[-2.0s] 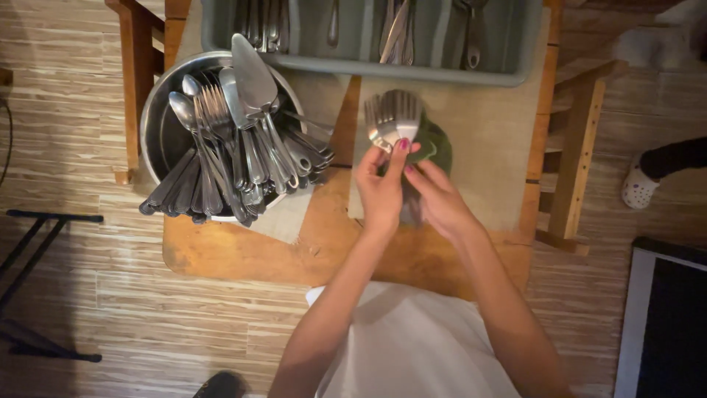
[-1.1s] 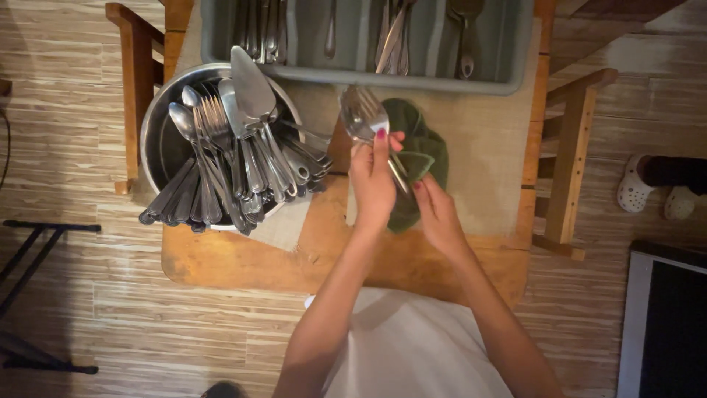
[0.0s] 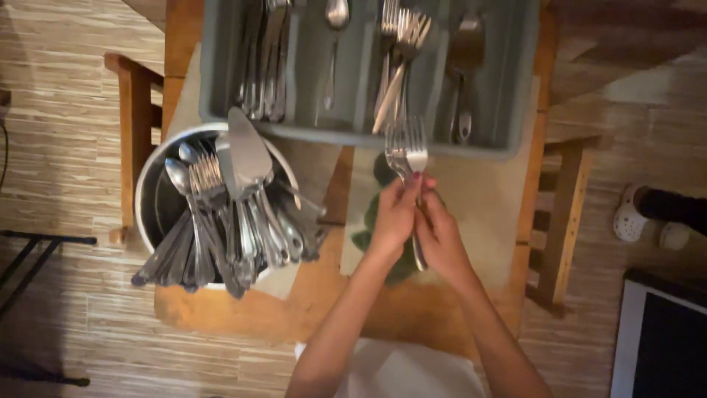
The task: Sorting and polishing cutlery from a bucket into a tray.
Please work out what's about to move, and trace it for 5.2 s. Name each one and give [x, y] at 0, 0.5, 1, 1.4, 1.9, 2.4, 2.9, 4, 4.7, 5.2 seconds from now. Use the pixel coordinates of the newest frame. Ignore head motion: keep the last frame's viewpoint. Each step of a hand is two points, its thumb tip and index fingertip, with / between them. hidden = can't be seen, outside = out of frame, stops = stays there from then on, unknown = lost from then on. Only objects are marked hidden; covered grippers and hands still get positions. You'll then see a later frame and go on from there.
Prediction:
bunch of silver forks: [412, 186] [411, 119] [391, 78] [392, 71] [386, 67] stops
bunch of silver forks: [217, 210] [217, 210] [217, 210] [217, 210] [217, 210] [217, 210] [217, 210] [217, 210] [237, 214] [246, 211]
left hand: [415, 178]/[430, 183] [412, 144]/[403, 128] [400, 117]/[397, 101] [405, 118]/[403, 107] [410, 138]/[414, 133] [408, 202]/[404, 197] [349, 247]/[340, 247] [243, 214]/[243, 209] [241, 206]/[247, 199] [239, 205]/[245, 201]
right hand: [416, 215]/[418, 192] [419, 152]/[411, 142] [390, 139]/[392, 116] [399, 151]/[402, 128] [425, 153]/[424, 127] [416, 216]/[410, 188] [345, 283]/[332, 262] [243, 221]/[245, 196] [253, 206]/[270, 192] [270, 209]/[286, 210]

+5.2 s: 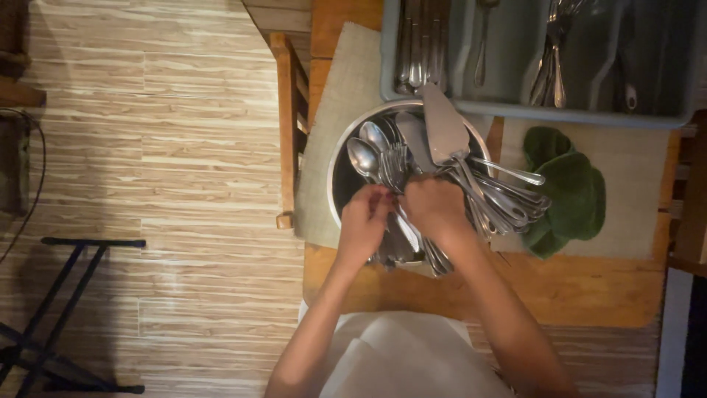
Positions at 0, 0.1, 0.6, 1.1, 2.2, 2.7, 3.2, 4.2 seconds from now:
bunch of silver forks: [408, 201] [408, 201] [407, 202] [408, 207] [413, 202] [418, 199] [428, 201] [533, 235]
left hand: [385, 197]/[386, 192] [384, 197]/[386, 190] [390, 196]/[389, 196] [394, 197]/[393, 197] [406, 196]/[421, 188] [414, 197]/[430, 203] [423, 210]/[437, 228] [503, 228]/[528, 235]
right hand: [405, 200]/[419, 200] [404, 199]/[419, 194] [401, 200]/[414, 195] [400, 205]/[409, 198] [410, 190]/[418, 184] [411, 184]/[419, 180] [422, 187]/[419, 203] [517, 217]/[510, 212]

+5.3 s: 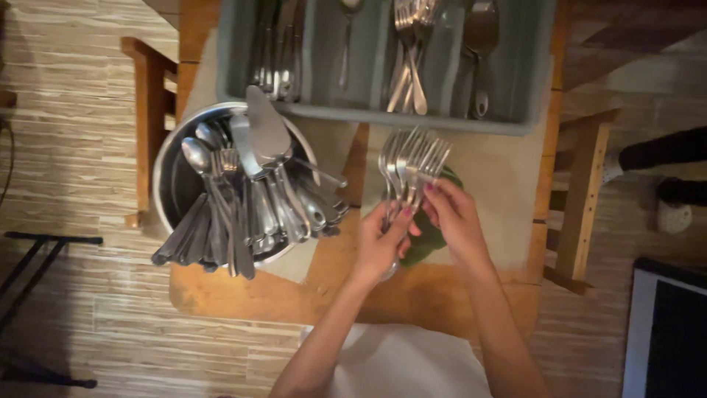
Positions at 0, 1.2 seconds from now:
green polishing cloth: [429, 221] [440, 168]
bunch of silver forks: [402, 199] [413, 179]
left hand: [407, 212]/[411, 215] [419, 204]/[420, 194]
right hand: [429, 191]/[423, 194] [424, 199]/[431, 180]

